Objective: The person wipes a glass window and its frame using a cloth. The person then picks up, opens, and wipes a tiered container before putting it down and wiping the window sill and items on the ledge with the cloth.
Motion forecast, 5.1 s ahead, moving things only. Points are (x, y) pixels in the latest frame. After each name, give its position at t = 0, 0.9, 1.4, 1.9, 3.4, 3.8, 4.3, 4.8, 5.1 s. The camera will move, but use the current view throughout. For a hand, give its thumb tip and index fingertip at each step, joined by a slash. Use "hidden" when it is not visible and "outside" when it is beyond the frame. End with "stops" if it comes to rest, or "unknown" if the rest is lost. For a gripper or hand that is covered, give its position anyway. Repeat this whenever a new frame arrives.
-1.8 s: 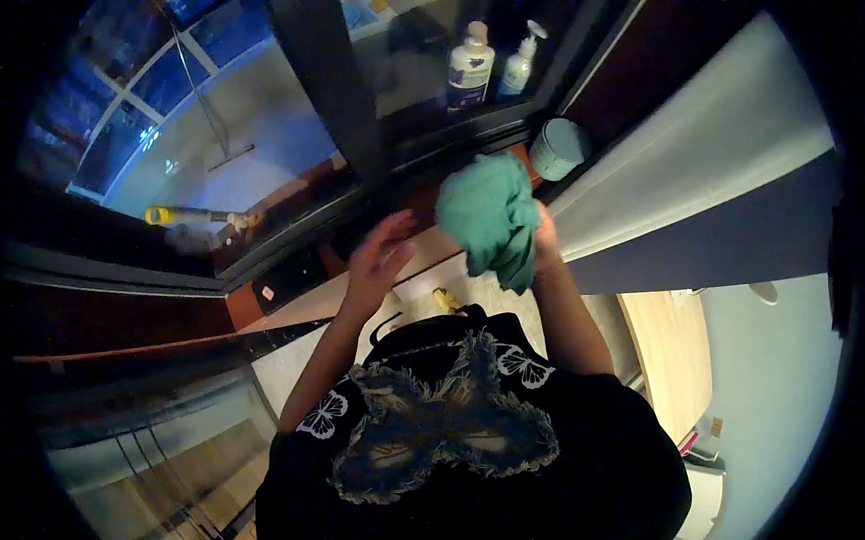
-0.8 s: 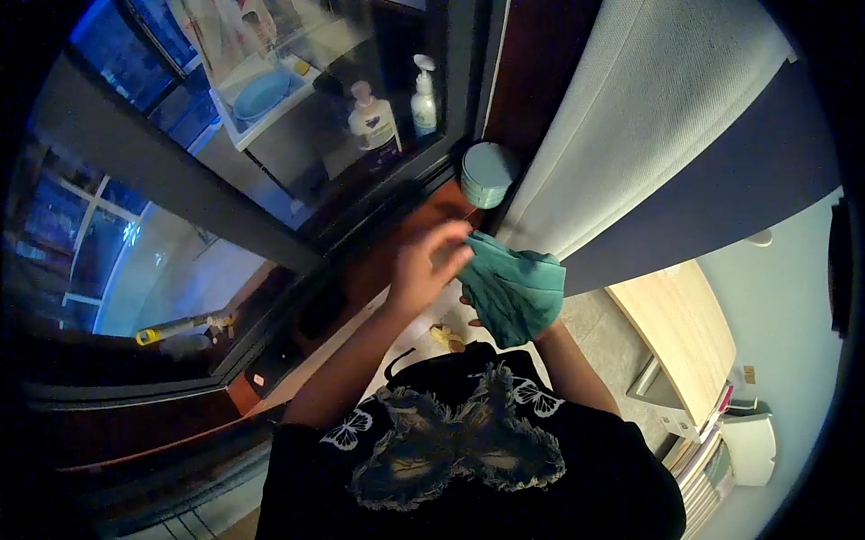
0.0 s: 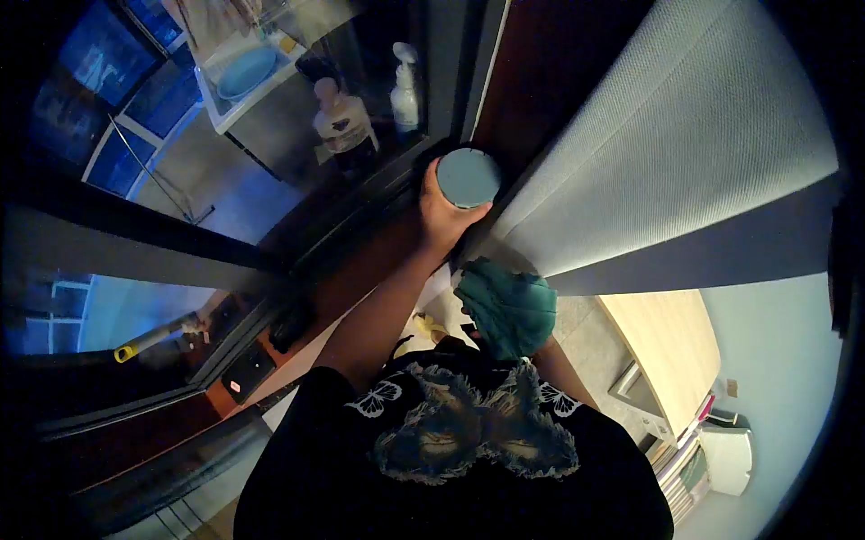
green cloth: (508, 308) (453, 273) (454, 276) (451, 270) (450, 294) (490, 250) (499, 296) (518, 304) (529, 307)
round teal tiered container: (468, 180) (435, 208) (449, 209) (443, 207) (425, 209) (440, 207) (462, 225) (473, 249) (482, 258)
left hand: (488, 205)/(443, 159) (456, 235)/(409, 188) (458, 248)/(416, 186) (458, 241)/(415, 179) (450, 259)/(411, 196) (464, 252)/(399, 188) (467, 276)/(394, 197) (464, 303)/(394, 220) (469, 314)/(397, 230)
right hand: (476, 330)/(478, 277) (460, 249)/(442, 236) (454, 259)/(447, 238) (446, 264)/(470, 214) (453, 263)/(466, 222) (447, 270)/(489, 197) (463, 283)/(489, 201) (503, 308)/(509, 211) (516, 313)/(516, 219)

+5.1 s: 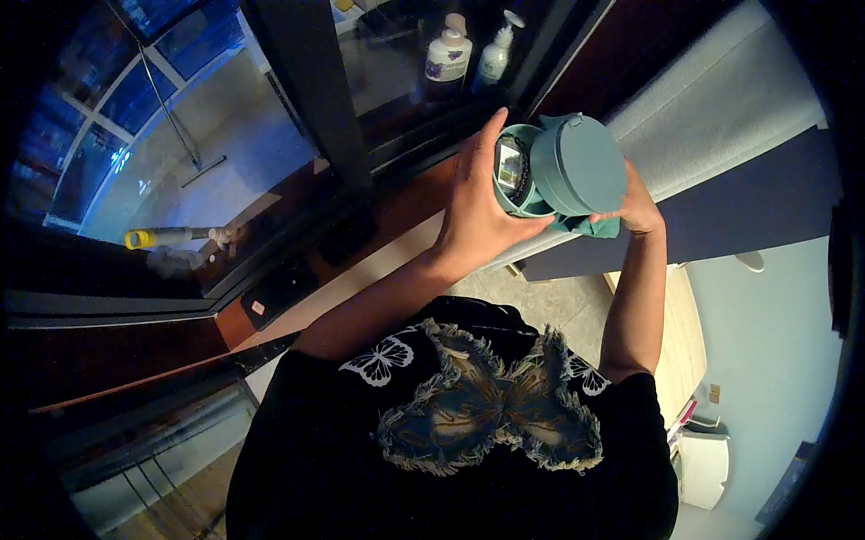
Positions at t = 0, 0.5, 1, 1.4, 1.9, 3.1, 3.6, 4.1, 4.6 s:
green cloth: (591, 225) (565, 234) (565, 229) (583, 224) (591, 221) (602, 168) (603, 221) (613, 229) (597, 224)
round teal tiered container: (558, 167) (543, 155) (521, 146) (536, 155) (541, 164) (518, 157) (518, 160) (533, 182) (525, 184)
left hand: (547, 215)/(504, 112) (544, 210)/(486, 114) (532, 202)/(478, 121) (536, 209)/(488, 124) (536, 218)/(488, 136) (528, 219)/(493, 133) (523, 220)/(486, 130) (528, 245)/(491, 144) (523, 240)/(483, 145)
right hand: (584, 225)/(578, 149) (545, 218)/(554, 158) (559, 201)/(573, 137) (603, 196)/(605, 122) (609, 182)/(609, 125) (618, 160)/(609, 110) (582, 189)/(586, 124) (598, 194)/(573, 140) (597, 178)/(578, 140)

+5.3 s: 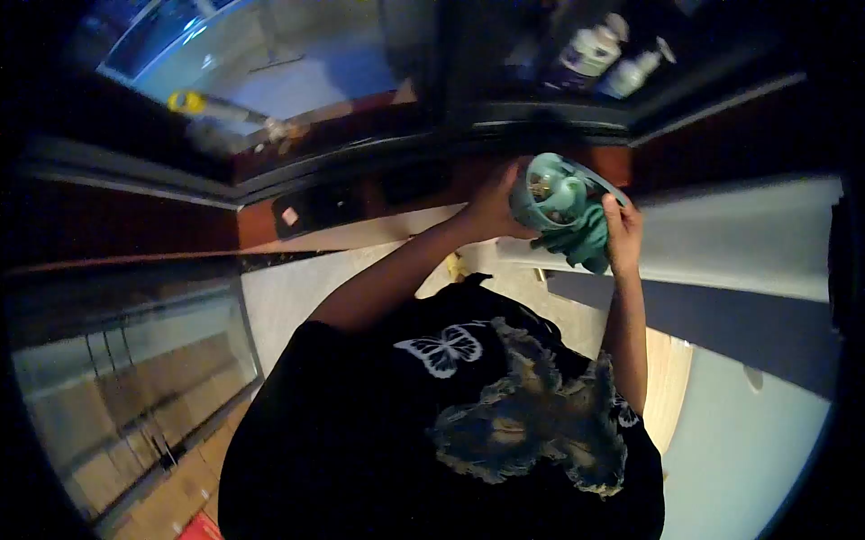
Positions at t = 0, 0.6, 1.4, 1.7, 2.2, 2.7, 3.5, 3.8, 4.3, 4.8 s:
green cloth: (580, 242) (582, 228) (567, 232) (555, 244) stops
round teal tiered container: (551, 192) (554, 176) (545, 176) (550, 172) stops
left hand: (538, 237)/(531, 159) (541, 223)/(529, 144) (530, 221)/(510, 149) (530, 221)/(518, 150) (347, 220)/(295, 197) (319, 247)/(264, 221) (296, 214)/(288, 213) (310, 201)/(301, 203) (324, 232)/(286, 210) (320, 251)/(283, 208)
right hand: (602, 198)/(597, 185) (594, 182)/(593, 160) (585, 178)/(580, 177) (586, 190)/(582, 186) (583, 183)/(582, 177) (585, 181)/(581, 172) (579, 181)/(580, 175) (581, 182)/(579, 174) stops

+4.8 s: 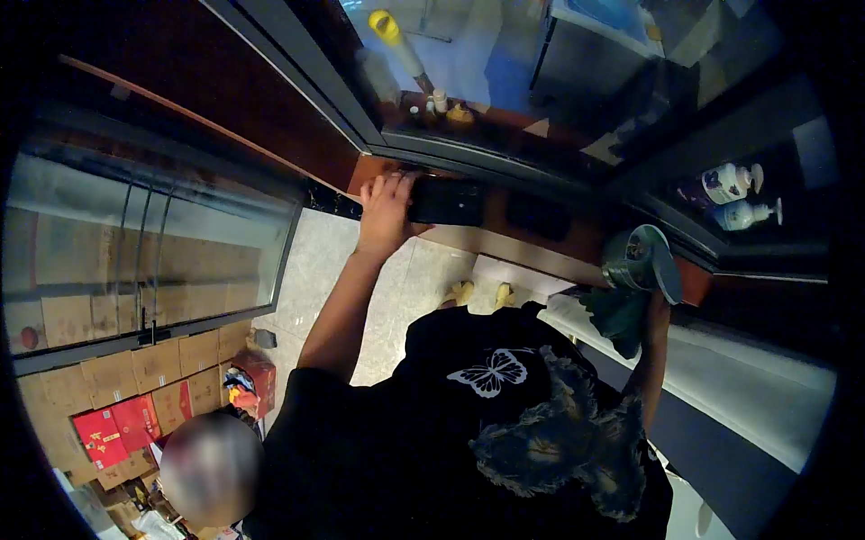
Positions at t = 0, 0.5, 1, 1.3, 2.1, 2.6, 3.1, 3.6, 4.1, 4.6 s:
black phone with a sticker: (437, 198) (407, 189) (398, 183) stops
left hand: (429, 227)/(419, 173) (393, 213)/(388, 164) (444, 193)/(432, 183) (454, 183)/(440, 175) (452, 182)/(440, 176) (461, 190)/(458, 181) (557, 225)/(559, 216) (647, 275)/(650, 266) (635, 275)/(644, 264) (643, 269)/(645, 261)

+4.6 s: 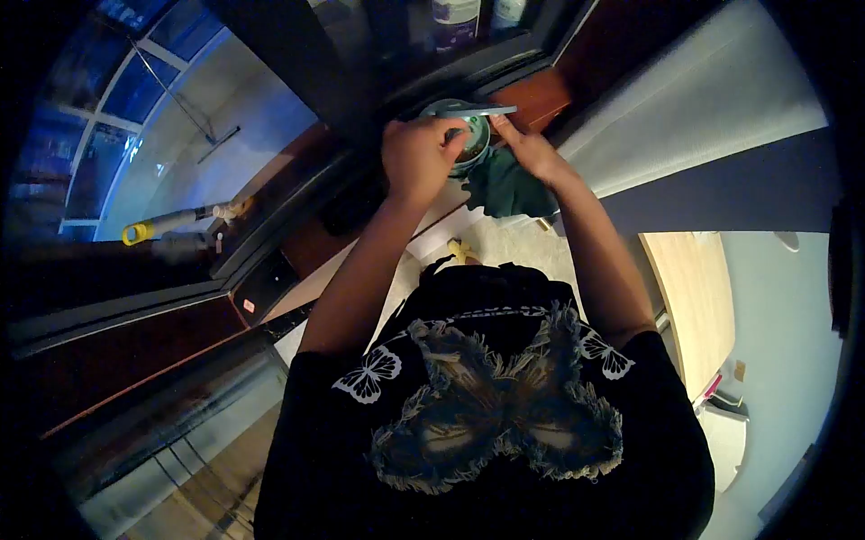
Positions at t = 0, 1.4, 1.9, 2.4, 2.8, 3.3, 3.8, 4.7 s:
green cloth: (508, 188) (519, 180) (512, 196) (509, 210) (494, 217) (492, 208) (525, 180) (532, 167)
left hand: (466, 142)/(461, 135) (442, 133)/(443, 125) (423, 140)/(429, 116) (434, 165)/(436, 117) (443, 172)/(441, 130) (460, 177)/(445, 147) (440, 177)/(434, 163) (446, 176)/(444, 157)
right hand: (492, 117)/(492, 125) (505, 117)/(497, 133) (494, 147)/(489, 130) (493, 162)/(494, 148) (473, 184)/(486, 162) (499, 152)/(494, 146) (531, 127)/(524, 133) (531, 115)/(525, 123)

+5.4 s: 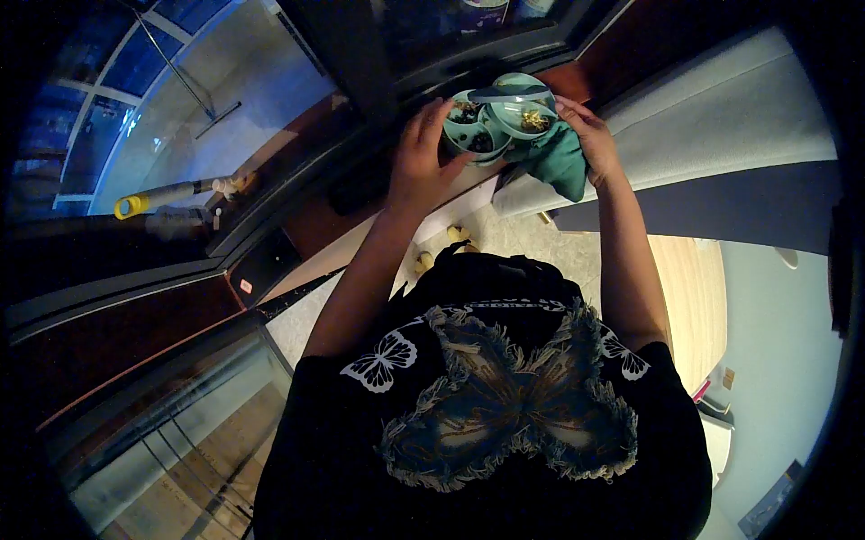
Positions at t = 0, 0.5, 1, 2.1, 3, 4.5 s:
green cloth: (556, 159) (550, 170) (533, 189) (492, 200) (531, 188) (497, 203)
left hand: (470, 158)/(456, 106) (481, 158)/(444, 95) (489, 157)/(442, 97) (505, 154)/(468, 83) (489, 149)/(477, 82) (513, 153)/(466, 93)
right hand: (558, 105)/(550, 102) (554, 118)/(544, 105) (535, 135)/(532, 123) (482, 169)/(525, 117) (521, 149)/(535, 115) (495, 175)/(524, 144)

